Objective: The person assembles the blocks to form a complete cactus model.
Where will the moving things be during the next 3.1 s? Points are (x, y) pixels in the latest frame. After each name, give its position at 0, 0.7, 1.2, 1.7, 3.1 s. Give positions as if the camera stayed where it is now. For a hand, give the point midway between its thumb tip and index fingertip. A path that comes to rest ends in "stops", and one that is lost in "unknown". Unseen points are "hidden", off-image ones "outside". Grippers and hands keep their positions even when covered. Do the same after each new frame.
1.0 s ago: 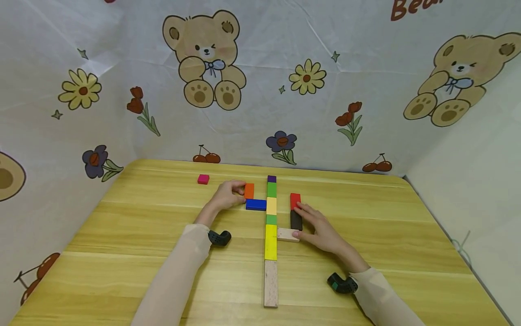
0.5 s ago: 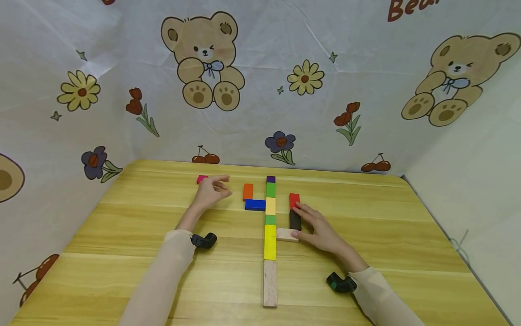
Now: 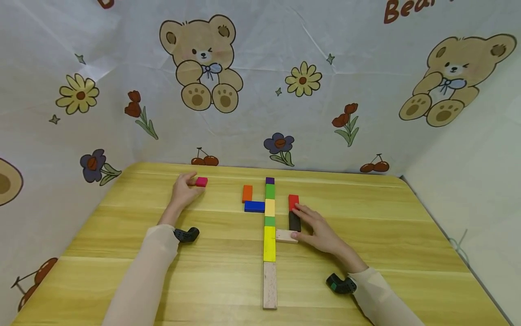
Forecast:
small pink block: (202, 182) (202, 181) (204, 180) (207, 176) (245, 181)
left hand: (202, 179) (205, 181) (205, 181) (207, 177) (246, 180)

